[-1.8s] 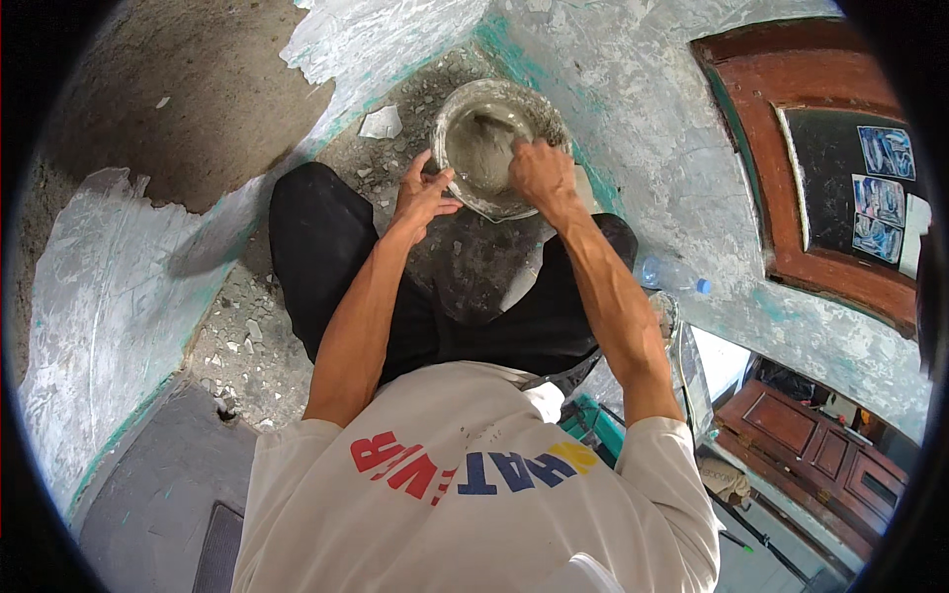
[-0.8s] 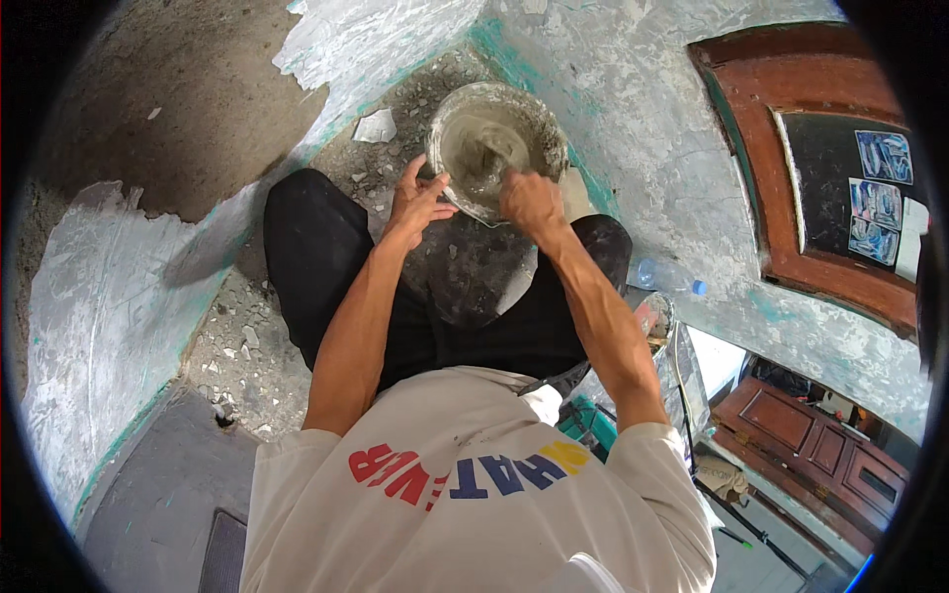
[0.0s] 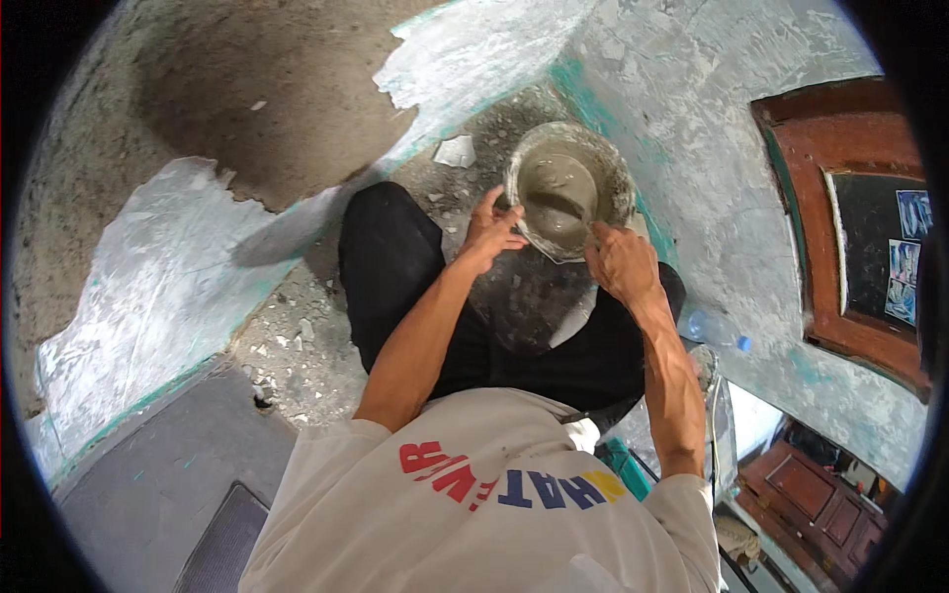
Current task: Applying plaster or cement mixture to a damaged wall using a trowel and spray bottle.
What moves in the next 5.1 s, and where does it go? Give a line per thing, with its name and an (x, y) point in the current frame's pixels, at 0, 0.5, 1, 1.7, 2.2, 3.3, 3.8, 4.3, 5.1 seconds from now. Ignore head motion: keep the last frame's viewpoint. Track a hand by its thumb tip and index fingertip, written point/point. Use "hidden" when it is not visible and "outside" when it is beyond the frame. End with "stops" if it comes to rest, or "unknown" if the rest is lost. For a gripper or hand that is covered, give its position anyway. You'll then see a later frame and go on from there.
metal trowel with wooden handle: (581, 216) (576, 216) (552, 206) (572, 206) (557, 206) (581, 224) stops
clear spray bottle with orange trigger: hidden hidden hidden hidden hidden (452, 267) (448, 287) (398, 304) (444, 274)
left hand: (523, 208)/(501, 190) (477, 184)/(466, 133) (277, 223)/(294, 199) unknown
right hand: (593, 245)/(599, 236) (587, 241)/(594, 233) (558, 217)/(569, 212) (582, 217)/(589, 215) (571, 225)/(578, 224) (458, 322)/(475, 239) (456, 346)/(450, 262) (426, 361)/(405, 278) (438, 330)/(445, 256)

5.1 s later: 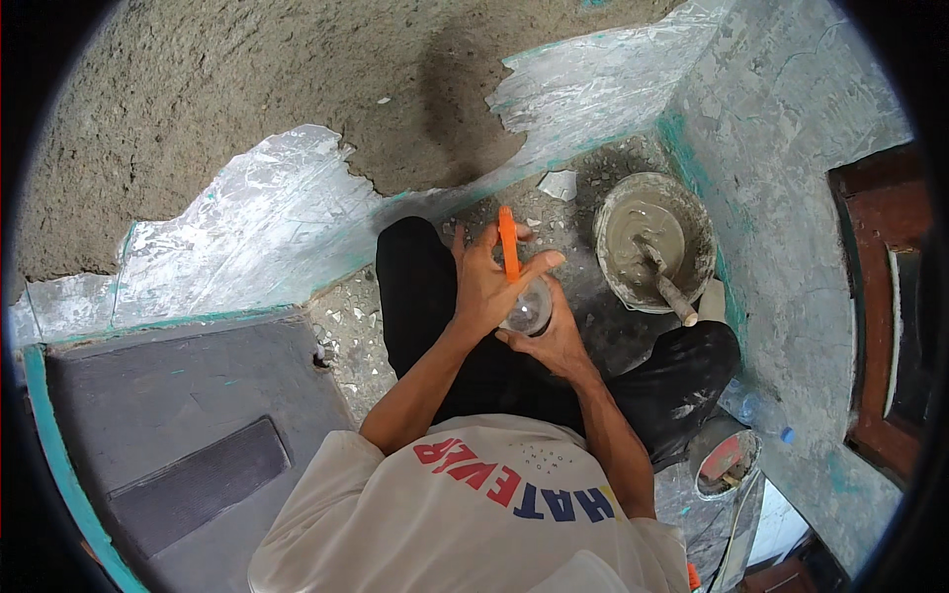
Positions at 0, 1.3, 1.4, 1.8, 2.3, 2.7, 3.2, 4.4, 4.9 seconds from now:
clear spray bottle with orange trigger: (520, 288) (509, 291) (502, 294) (410, 307) (336, 335) (367, 363) (407, 382) stops
red plastic scraper: (721, 460) (721, 460) (721, 460) (721, 460) (721, 460) (721, 460) (721, 460) (743, 332) (599, 197)
left hand: (555, 261)/(523, 239) (532, 268)/(511, 249) (521, 267)/(497, 243) (368, 282)/(356, 255) (340, 315)/(330, 306) (376, 330)/(359, 324) (417, 284)/(395, 264) (678, 389)/(689, 373) (560, 217)/(562, 225)
right hand: (503, 339)/(528, 275) (495, 346)/(521, 285) (493, 351)/(518, 283) (456, 364)/(468, 283) (665, 297)/(675, 275) (738, 312)/(745, 298) (685, 420)/(684, 423) (741, 383)/(750, 372) (713, 332)/(727, 329)

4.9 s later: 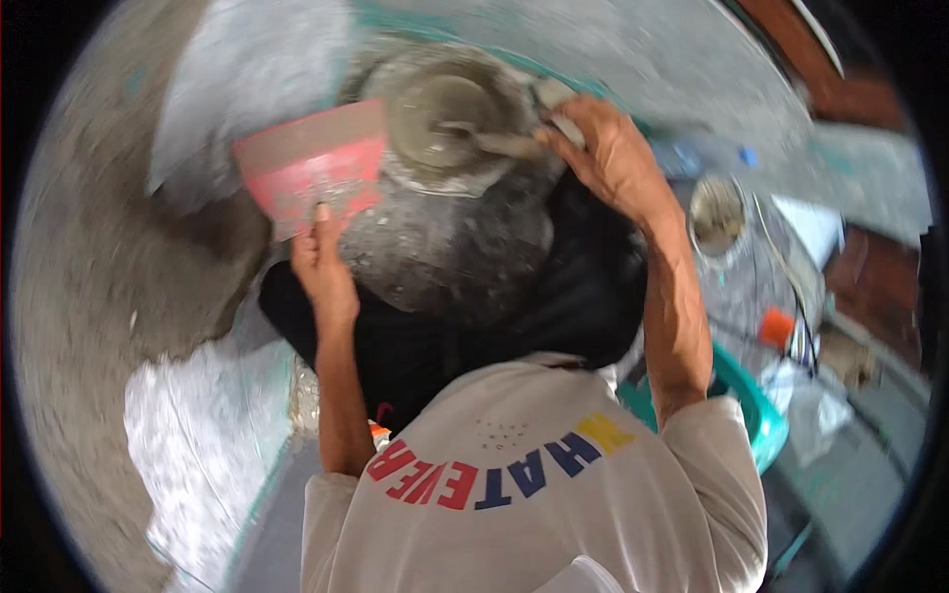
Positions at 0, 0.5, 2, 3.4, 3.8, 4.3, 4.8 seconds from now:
metal trowel with wooden handle: (482, 139) (482, 139) (482, 139) (469, 83) (470, 134) (469, 137) (488, 118)
red plastic scraper: (314, 168) (394, 142) (370, 187) (367, 246) (364, 235) (371, 224) (412, 182)
left hand: (317, 213)/(332, 211) (363, 181)/(364, 211) (323, 248)/(314, 224) (356, 260)/(364, 254) (358, 252)/(366, 249) (360, 246)/(367, 238) (384, 199)/(386, 193)
right hand: (554, 141)/(568, 121) (629, 409)/(642, 401) (622, 380)/(620, 371) (499, 105)/(506, 95) (476, 142)/(493, 129) (501, 140)/(510, 123) (527, 164)/(534, 139)

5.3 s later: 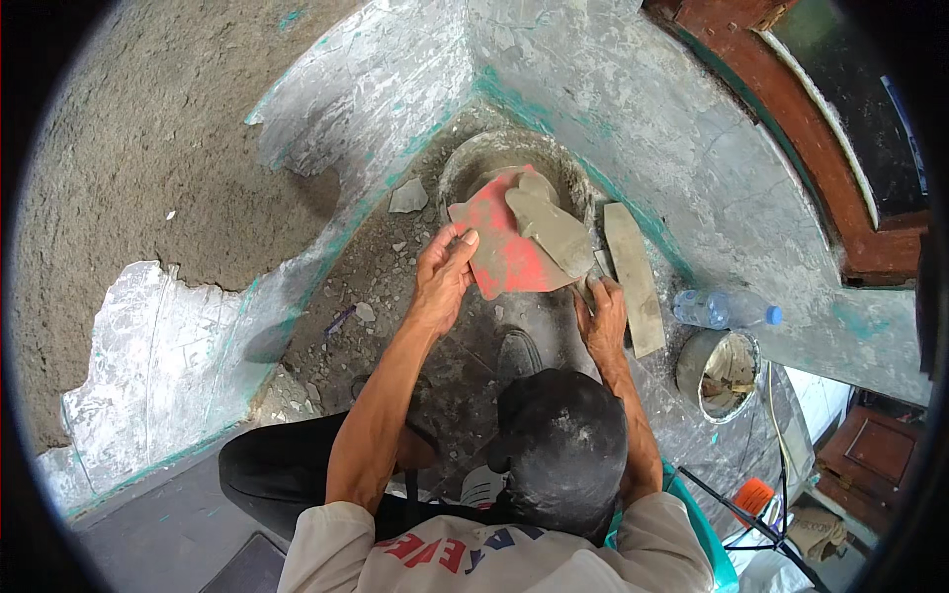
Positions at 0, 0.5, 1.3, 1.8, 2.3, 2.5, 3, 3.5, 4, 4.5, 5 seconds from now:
metal trowel with wooden handle: (569, 249) (584, 209) (553, 230) (561, 228) stops
red plastic scraper: (507, 237) (489, 218) (457, 222) (455, 205) (427, 180) (382, 173) (350, 243) (318, 236) (254, 227) (353, 261) (327, 260)
left hand: (470, 233)/(476, 224) (451, 224)/(456, 213) (423, 226)/(429, 219) (444, 242)/(438, 238) (445, 296)/(437, 281) (451, 451)/(453, 399) (440, 469)/(441, 440) (440, 464)/(440, 436) (442, 463)/(447, 433) (440, 473)/(442, 451) (440, 471)/(441, 448)
right hand: (576, 296)/(593, 278) (590, 274)/(605, 256) (598, 254)/(596, 244) (493, 265)/(492, 258) (472, 199)/(457, 199) (432, 169)/(421, 177) (374, 244)/(374, 237) (330, 211)/(328, 215) (272, 189)/(272, 195) (367, 261)/(370, 252) (352, 259)/(355, 255)

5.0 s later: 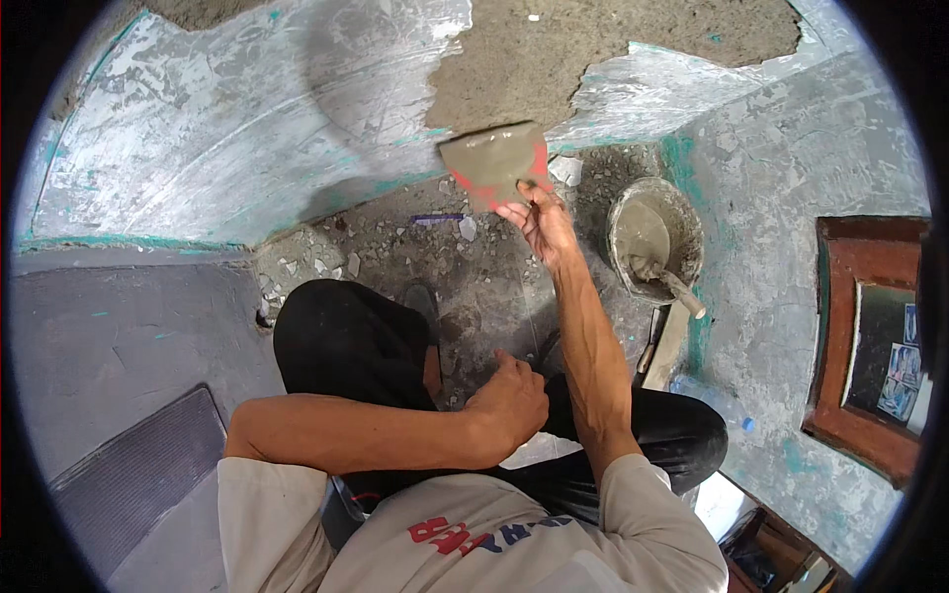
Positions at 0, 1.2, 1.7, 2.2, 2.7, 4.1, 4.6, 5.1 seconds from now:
metal trowel with wooden handle: (663, 276) (663, 276) (663, 276) (663, 276) (663, 276) (650, 259) (669, 264) (696, 284)
red plastic scraper: (497, 165) (526, 179) (510, 165) (619, 204) (576, 186) (586, 241) (592, 245) (649, 253)
left hand: (515, 412)/(520, 391) (517, 409)/(534, 382) (514, 391)/(517, 365) (626, 243)/(615, 237) (550, 203)/(548, 201) (559, 242)/(556, 243) (568, 245)/(564, 244) (634, 251)/(627, 249)
right hand: (529, 184)/(519, 180) (546, 188)/(539, 185) (549, 183)/(537, 178) (651, 232)/(636, 229) (685, 288)/(693, 278) (661, 281)/(672, 272) (685, 299)/(688, 290) (698, 321)/(713, 308)

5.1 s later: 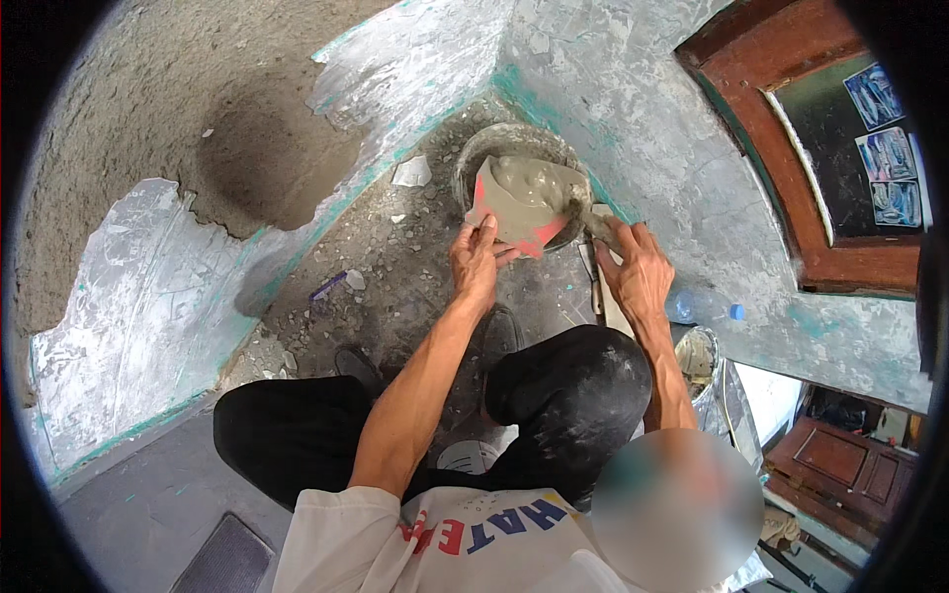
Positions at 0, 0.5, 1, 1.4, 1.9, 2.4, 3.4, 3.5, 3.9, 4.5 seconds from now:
metal trowel with wooden handle: (578, 211) (584, 220) (578, 220) (530, 222) stops
red plastic scraper: (516, 208) (519, 210) (497, 214) (476, 157) (473, 116) (410, 123) (360, 184) (356, 183) (343, 169) (311, 140)
left hand: (494, 218)/(495, 217) (491, 221)/(494, 219) (470, 233)/(476, 234) (462, 199)/(468, 192) (488, 181)/(478, 164) (442, 437)/(449, 401) (457, 437)/(464, 408) (458, 437)/(465, 408) (460, 434)/(462, 410) (469, 425)/(467, 405)
right hand: (602, 247)/(612, 224) (600, 261)/(612, 238) (590, 229)/(603, 212) (524, 200)/(511, 202) (525, 142)/(507, 140) (465, 119)/(449, 118) (386, 180)/(377, 179) (381, 175)/(372, 172) (371, 151)/(360, 158) (332, 116)/(326, 122)

